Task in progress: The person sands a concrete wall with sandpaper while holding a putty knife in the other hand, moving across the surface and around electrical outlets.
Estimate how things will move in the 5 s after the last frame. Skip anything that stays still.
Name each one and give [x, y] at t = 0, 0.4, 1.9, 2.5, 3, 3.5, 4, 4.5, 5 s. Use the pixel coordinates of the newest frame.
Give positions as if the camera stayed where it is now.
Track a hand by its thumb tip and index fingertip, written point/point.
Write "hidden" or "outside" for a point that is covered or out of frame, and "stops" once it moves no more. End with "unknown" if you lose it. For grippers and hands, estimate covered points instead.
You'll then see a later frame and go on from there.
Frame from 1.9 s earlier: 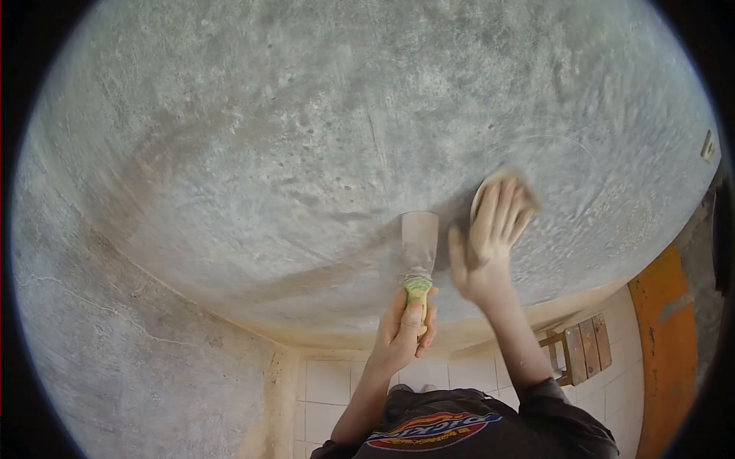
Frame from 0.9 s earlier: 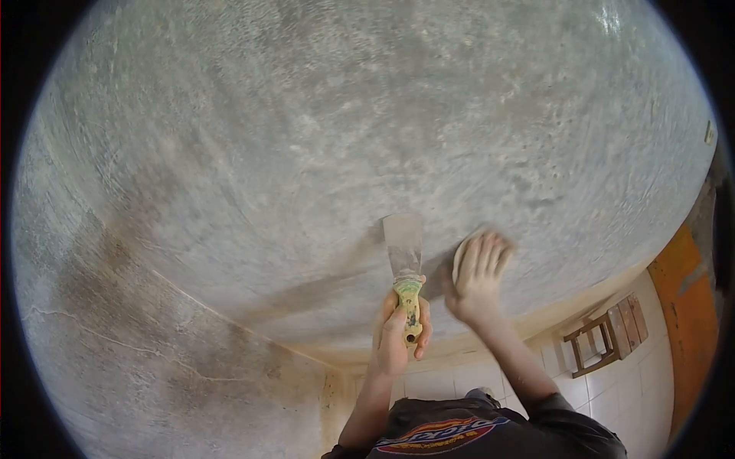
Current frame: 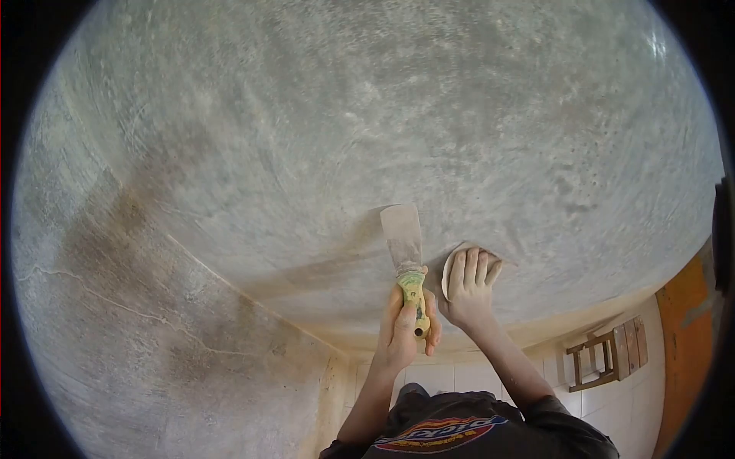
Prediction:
putty knife with yellow-green handle: [410, 270] [337, 262] [261, 275] [311, 265] [407, 259] [452, 263] [500, 259] [580, 259] [584, 259]
folded sandpaper sheet: [472, 269] [433, 256] [370, 291] [450, 252] [524, 229] [553, 248] [595, 238] [657, 232] [668, 224]
left hand: [407, 298]/[420, 272] [330, 288]/[353, 265] [256, 289]/[273, 273] [297, 283]/[331, 267] [396, 281]/[423, 265] [446, 286]/[462, 256] [499, 279]/[507, 260] [583, 269]/[581, 263] [589, 269]/[583, 280]
right hand: [447, 273]/[467, 239] [399, 260]/[430, 230] [346, 292]/[370, 275] [411, 249]/[446, 228] [483, 237]/[516, 208] [514, 247]/[549, 227] [563, 240]/[597, 218] [634, 229]/[656, 216] [648, 222]/[671, 211]

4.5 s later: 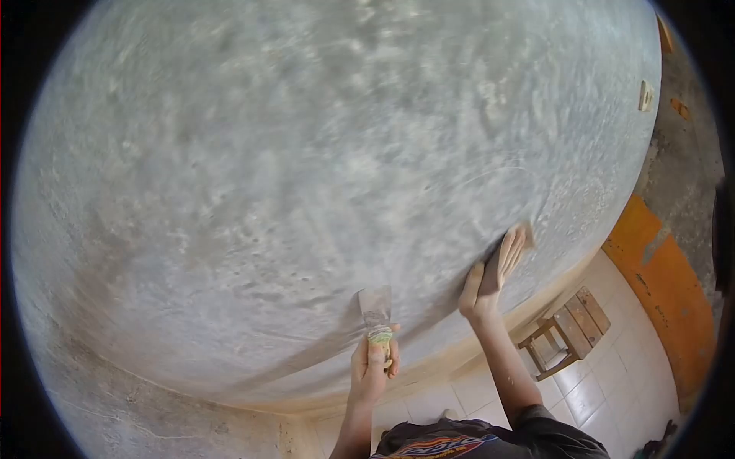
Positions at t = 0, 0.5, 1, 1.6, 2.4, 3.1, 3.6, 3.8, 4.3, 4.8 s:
putty knife with yellow-green handle: [379, 329] [392, 325] [423, 312] [514, 273] [567, 242] [604, 212] [614, 201] stops
folded sandpaper sheet: [508, 252] [527, 233] [538, 231] [579, 195] [613, 193] [627, 169] [631, 167] [641, 166] [635, 169] [634, 163]
left hand: [377, 344]/[391, 328] [392, 337]/[405, 341] [421, 321]/[430, 329] [518, 280]/[520, 291] [569, 244]/[569, 258] [606, 212]/[606, 225] [619, 204]/[617, 213] stops
right hand: [468, 263]/[500, 233] [492, 245]/[528, 215] [507, 245]/[540, 215] [555, 209]/[570, 182] [597, 202]/[608, 184] [619, 179]/[628, 161] [623, 179]/[629, 161] [631, 174]/[640, 161] [627, 178]/[630, 161] [627, 172]/[632, 154]

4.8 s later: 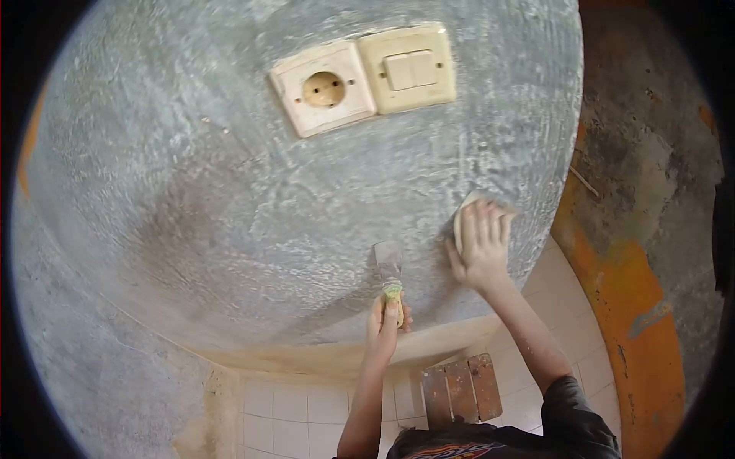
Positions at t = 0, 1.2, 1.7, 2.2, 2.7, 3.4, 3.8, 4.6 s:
putty knife with yellow-green handle: [392, 285] [245, 284] [232, 283] [194, 284] [190, 288] [170, 292] [148, 294] [146, 297]
folded sandpaper sheet: [481, 224] [291, 215] [279, 228] [196, 244] [191, 254] [172, 261] [150, 271] [167, 295]
left hand: [391, 300]/[399, 296] [248, 312]/[255, 299] [239, 314]/[240, 293] [183, 299]/[204, 297] [180, 302]/[198, 300] [162, 303]/[175, 302] [143, 313]/[154, 308] [142, 311]/[152, 306]
right hand: [452, 240]/[464, 207] [273, 234]/[279, 203] [265, 238]/[270, 207] [197, 255]/[189, 234] [191, 263]/[185, 243] [175, 273]/[168, 256] [155, 276]/[147, 264] [167, 301]/[162, 288]

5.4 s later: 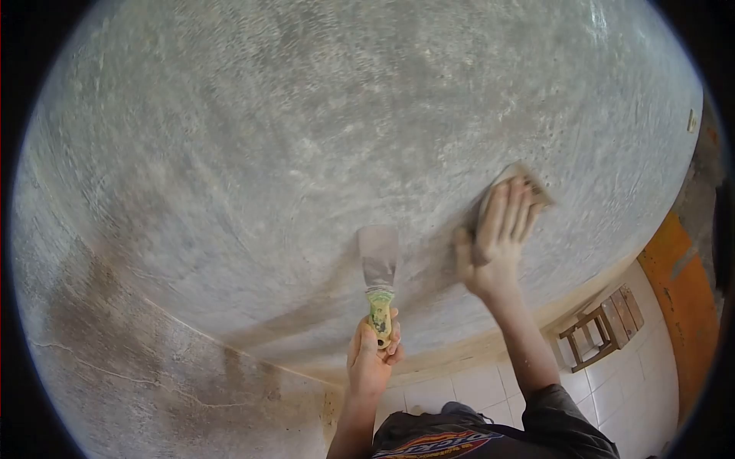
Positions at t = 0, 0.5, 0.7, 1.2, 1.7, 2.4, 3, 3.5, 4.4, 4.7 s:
putty knife with yellow-green handle: [380, 289] [338, 314] [314, 318] [213, 315] [233, 319] [262, 326] [328, 317] [379, 315] [410, 313] [466, 299]
folded sandpaper sheet: [510, 204] [442, 225] [411, 281] [253, 308] [287, 309] [376, 285] [505, 244] [540, 239] [564, 220] [546, 260]
left hand: [363, 326]/[391, 310] [329, 343]/[355, 327] [308, 355]/[323, 331] [211, 343]/[223, 329] [229, 334]/[241, 325] [270, 337]/[278, 336] [329, 327]/[345, 326] [366, 317]/[389, 326] [405, 319]/[424, 322] [473, 309]/[477, 310]
right hand: [464, 228]/[496, 188] [400, 259]/[418, 214] [384, 300]/[395, 262] [249, 319]/[233, 297] [270, 316]/[269, 295] [335, 288]/[370, 269] [459, 255]/[505, 226] [507, 248]/[548, 222] [515, 233]/[561, 207] [511, 274]/[549, 241]

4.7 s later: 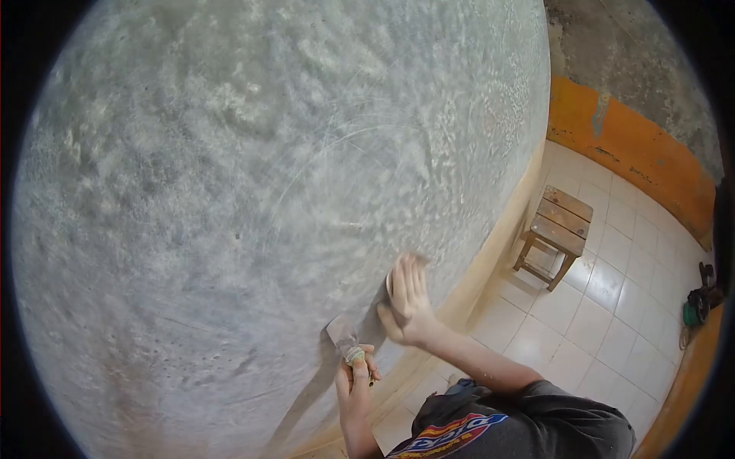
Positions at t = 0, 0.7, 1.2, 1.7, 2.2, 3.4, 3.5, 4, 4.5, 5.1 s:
putty knife with yellow-green handle: [351, 351] [373, 325] [449, 242] [464, 212] [486, 184] [527, 122] [531, 118] [546, 94] [545, 79] [544, 76]
folded sandpaper sheet: [405, 281] [423, 257] [479, 198] [505, 140] [520, 98] [539, 98] [541, 75] [546, 73] [544, 52] [543, 32]
left hand: [358, 358]/[369, 351] [377, 330]/[390, 323] [454, 243]/[462, 250] [475, 217]/[474, 221] [496, 186]/[495, 189] [532, 121]/[536, 131] [535, 117]/[540, 127] [550, 94]/[555, 102] [550, 78]/[552, 86] [550, 77]/[548, 83]
right hand: [381, 309]/[396, 268] [399, 289]/[408, 246] [464, 221]/[472, 185] [490, 156]/[501, 129] [506, 114]/[513, 88] [532, 110]/[535, 91] [533, 86]/[536, 68] [540, 82]/[541, 65] [540, 62]/[540, 44] [536, 42]/[538, 25]

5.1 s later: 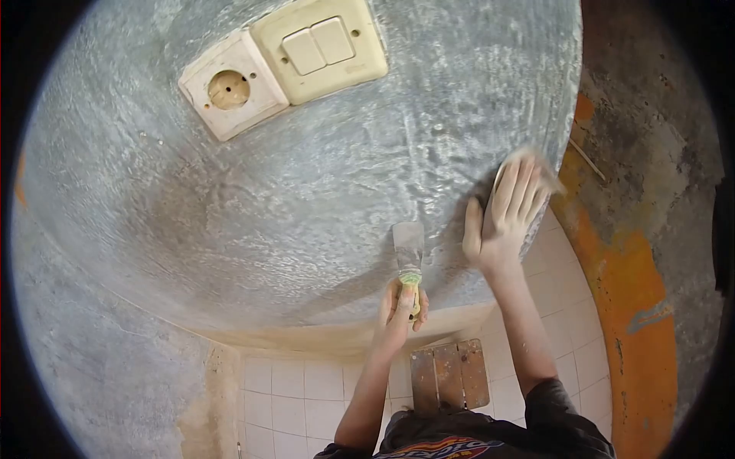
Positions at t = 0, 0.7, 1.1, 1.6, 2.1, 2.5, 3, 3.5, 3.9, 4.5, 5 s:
putty knife with yellow-green handle: [409, 272] [275, 284] [237, 286] [238, 286] [214, 284] [185, 282] [163, 284] [165, 287] [160, 290] [140, 288] [145, 289]
folded sandpaper sheet: [521, 187] [346, 187] [239, 190] [234, 204] [206, 230] [192, 244] [191, 274] [194, 281] [157, 258] [161, 281] [145, 272]
left hand: [407, 285]/[420, 285] [272, 296]/[292, 299] [235, 302]/[250, 299] [241, 302]/[256, 300] [224, 297]/[230, 301] [193, 291]/[197, 296] [172, 303]/[171, 295] [177, 303]/[173, 299] [172, 304]/[167, 301] [144, 304]/[145, 298] [150, 301]/[149, 300]
right hand: [470, 202]/[512, 164] [318, 216]/[325, 173] [237, 217]/[221, 181] [230, 229]/[216, 198] unknown

